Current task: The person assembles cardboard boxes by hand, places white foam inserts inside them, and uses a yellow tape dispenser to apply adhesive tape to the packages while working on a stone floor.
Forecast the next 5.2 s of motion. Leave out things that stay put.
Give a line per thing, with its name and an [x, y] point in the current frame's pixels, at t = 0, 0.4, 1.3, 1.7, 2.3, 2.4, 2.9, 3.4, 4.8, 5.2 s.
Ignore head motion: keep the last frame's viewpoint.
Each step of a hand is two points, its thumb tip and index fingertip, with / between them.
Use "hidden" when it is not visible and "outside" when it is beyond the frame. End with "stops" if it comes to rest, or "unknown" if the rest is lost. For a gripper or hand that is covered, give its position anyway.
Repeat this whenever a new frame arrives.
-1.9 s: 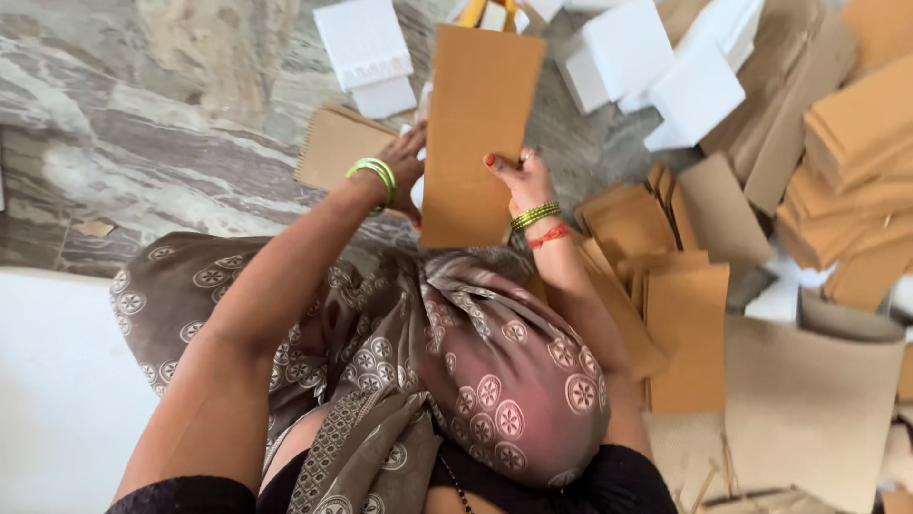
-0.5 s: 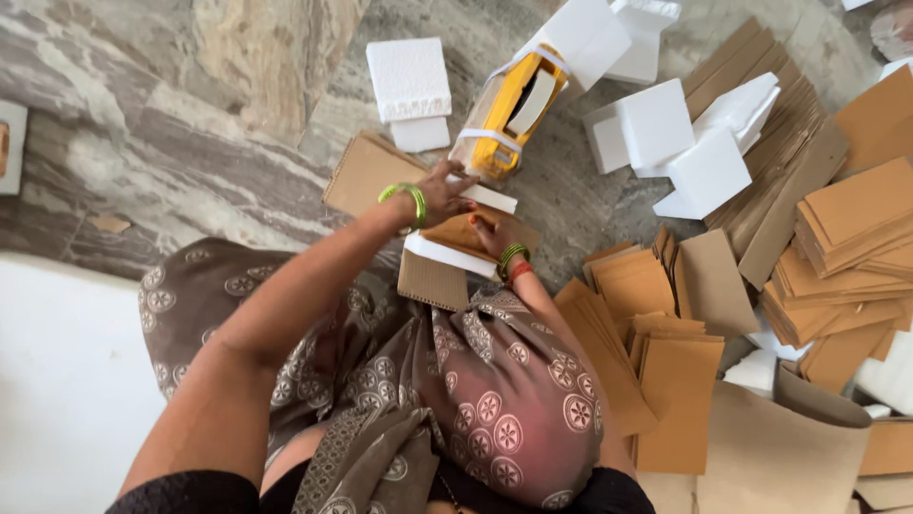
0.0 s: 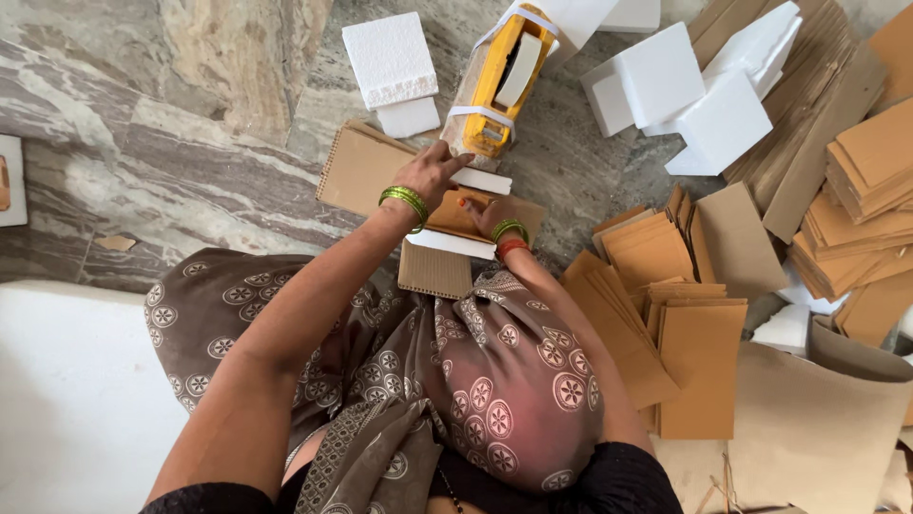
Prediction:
orange cardboard liner sheet: [456, 214] [463, 211] [457, 220] [458, 217] [461, 219] [462, 219] [460, 225] [462, 225] [455, 238] [457, 236]
white U-shaped foam insert: [462, 214] [464, 212] [458, 222] [458, 220] [463, 219] [464, 219] [460, 227] [462, 227] [467, 238] [469, 236]
brown corrugated cardboard strip: [435, 268] [435, 268] [421, 285] [421, 281] [424, 277] [426, 277] [427, 285] [433, 285] [441, 296] [442, 293]
left hand: [450, 182]/[469, 159] [443, 179]/[465, 161] [458, 198]/[473, 171] [447, 185]/[471, 172] [447, 187]/[474, 177] [450, 186]/[473, 176] [444, 190]/[471, 183] [446, 194]/[469, 186] [464, 208]/[469, 183] [472, 218]/[472, 187]
right hand: [461, 200]/[489, 211] [527, 189]/[527, 186] [509, 132]/[504, 134] [492, 229]/[489, 228] [484, 203]/[497, 199] [482, 199]/[500, 196] [496, 159]/[489, 161] [489, 162]/[489, 161] [470, 225]/[468, 220] [473, 224]/[472, 218]

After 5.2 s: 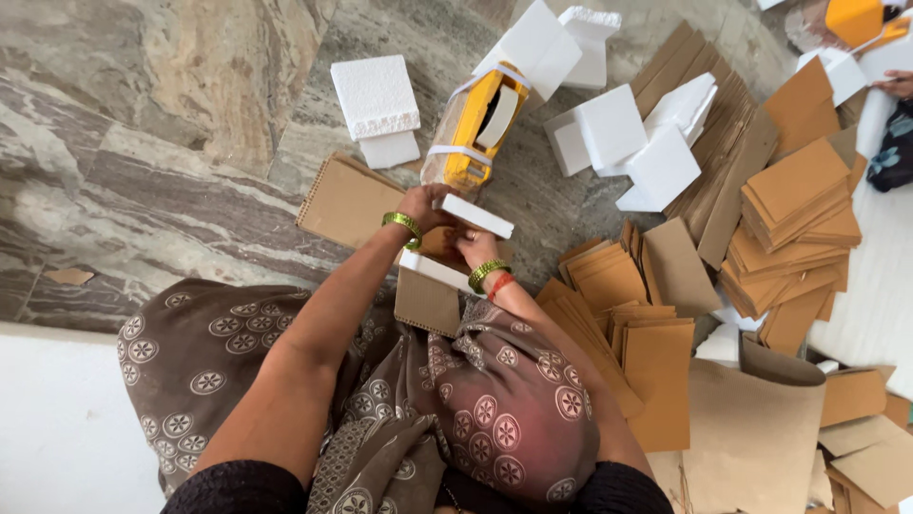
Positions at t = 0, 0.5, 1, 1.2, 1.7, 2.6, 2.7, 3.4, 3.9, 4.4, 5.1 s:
orange cardboard liner sheet: [442, 244] [452, 249] [458, 249] [460, 247] [444, 238] [427, 225] [429, 225] [427, 235] stops
white U-shaped foam insert: [454, 244] [455, 249] [457, 246] [458, 244] [440, 240] [434, 223] [434, 224] [431, 235] stops
brown corrugated cardboard strip: [428, 300] [433, 307] [436, 301] [437, 298] [430, 295] [435, 270] [435, 269] hidden hidden hidden hidden
left hand: [459, 225]/[457, 198] [452, 229]/[453, 202] [453, 221]/[446, 190] [452, 223]/[451, 195] [403, 223]/[371, 216] [419, 203]/[432, 180] [421, 203]/[437, 178] [423, 202]/[445, 190] [428, 203]/[447, 190] [422, 194]/[447, 187] [419, 200]/[443, 194]
right hand: [455, 234]/[455, 229] [474, 187]/[472, 196] [459, 194]/[463, 197] [462, 196]/[464, 197] [449, 218]/[456, 202] [472, 204]/[474, 176] [459, 207]/[464, 167] [490, 161]/[485, 155] [472, 209]/[470, 206] [452, 229]/[457, 226] [474, 191]/[472, 189]

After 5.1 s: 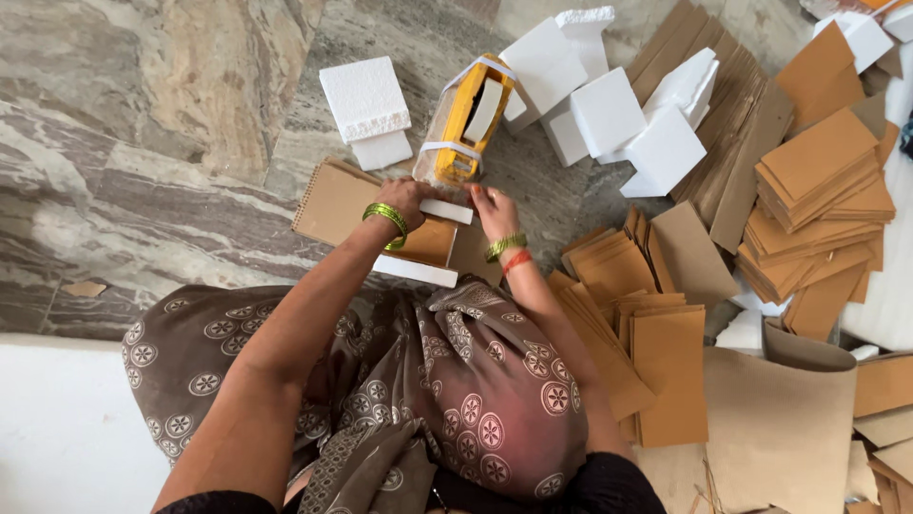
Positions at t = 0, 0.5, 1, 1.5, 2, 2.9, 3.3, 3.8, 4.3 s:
orange cardboard liner sheet: [429, 241] [426, 238] [430, 235] [422, 249] [436, 254] stops
white U-shaped foam insert: [429, 241] [426, 239] [431, 237] [426, 247] [440, 252] stops
left hand: [417, 208]/[441, 201] [414, 205]/[441, 200] [420, 202]/[438, 195] [424, 219]/[426, 198] [439, 231]/[443, 204] [445, 230]/[447, 203] [439, 232]/[441, 205] [441, 227]/[429, 198] [431, 226]/[432, 202]
right hand: [475, 194]/[473, 191] [462, 177]/[458, 175] [462, 184]/[455, 183] [470, 187]/[475, 193] [463, 178]/[462, 176] [444, 239]/[445, 236] [460, 184]/[458, 188] [448, 193]/[452, 192] [439, 230]/[451, 207]

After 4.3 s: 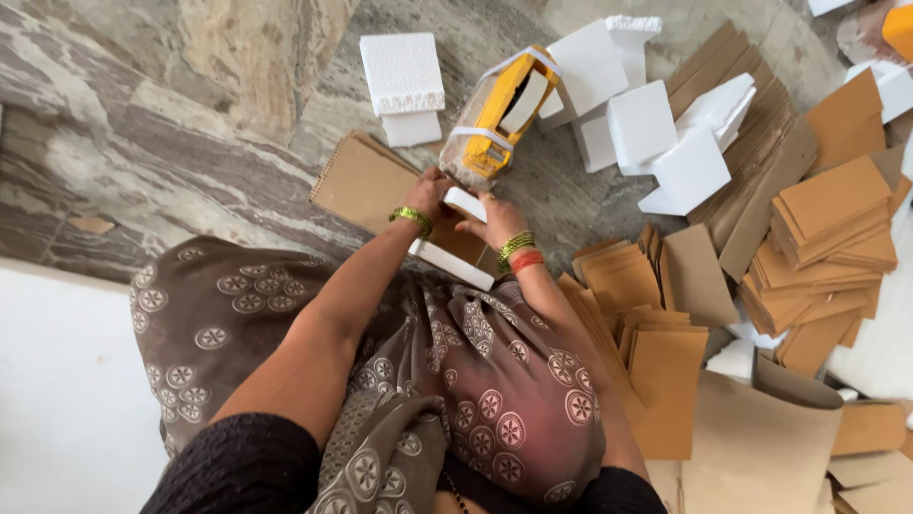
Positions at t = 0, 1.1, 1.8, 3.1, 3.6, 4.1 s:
orange cardboard liner sheet: [456, 236] [470, 229] [477, 228] [483, 221] [480, 231] [468, 232]
white U-shaped foam insert: [459, 236] [473, 221] [481, 219] [484, 218] [481, 220] [470, 224]
left hand: [453, 211]/[458, 187] [462, 194]/[475, 179] [471, 197]/[482, 181] [477, 204]/[486, 180] [472, 195]/[479, 175] [464, 195]/[472, 180]
right hand: [462, 214]/[477, 194] [504, 141]/[502, 145] [484, 234]/[484, 224] [467, 226]/[468, 220] [509, 162]/[509, 164] [496, 166]/[492, 170]

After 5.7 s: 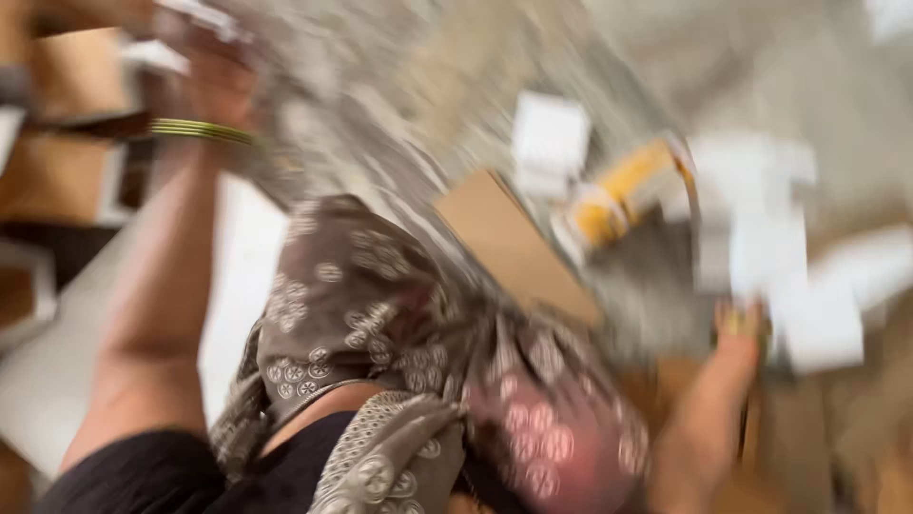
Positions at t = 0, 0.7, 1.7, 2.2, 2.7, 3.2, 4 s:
white U-shaped foam insert: [756, 250] hidden [541, 238] [504, 207] [500, 195] [496, 205] [471, 189]
brown corrugated cardboard strip: [499, 240] [499, 240] [445, 183] [440, 164] [471, 161] [473, 165] [459, 147]
left hand: [283, 74]/[279, 38] [391, 183]/[397, 174] [406, 180]/[398, 140] [418, 151]/[415, 121] [470, 178]/[468, 149] [478, 188]/[482, 139] [461, 169]/[467, 124]

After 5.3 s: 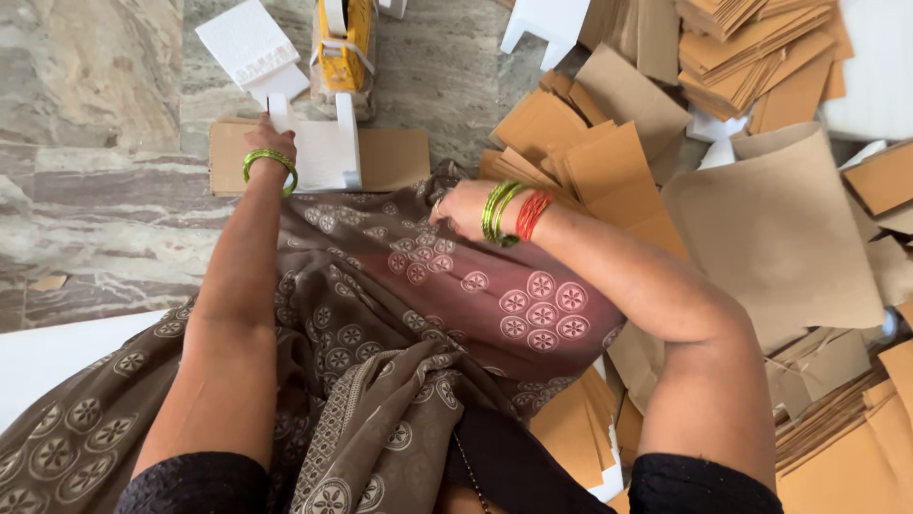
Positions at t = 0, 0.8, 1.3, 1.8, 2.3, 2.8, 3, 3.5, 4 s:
white U-shaped foam insert: [317, 146] [319, 141] [330, 164] [325, 161] [314, 159] [332, 152] [327, 152] [322, 135] [318, 132]
brown corrugated cardboard strip: [267, 114] hidden hidden [279, 129] [267, 123] [268, 113] [269, 109] [271, 98] [272, 99]
left hand: [290, 135]/[269, 119] [290, 134]/[265, 104] [298, 158]/[276, 131] [292, 152]/[278, 132] [282, 149]/[262, 125] [283, 139]/[273, 119] [282, 144]/[269, 121] [276, 126]/[268, 108] [279, 128]/[267, 106]
right hand: [457, 227]/[430, 221] [460, 239]/[443, 220] [384, 242]/[385, 239] [291, 241]/[293, 235] [332, 272]/[327, 264] [303, 253]/[306, 241] [312, 286]/[305, 272] [430, 155]/[432, 156] [422, 170]/[435, 155]

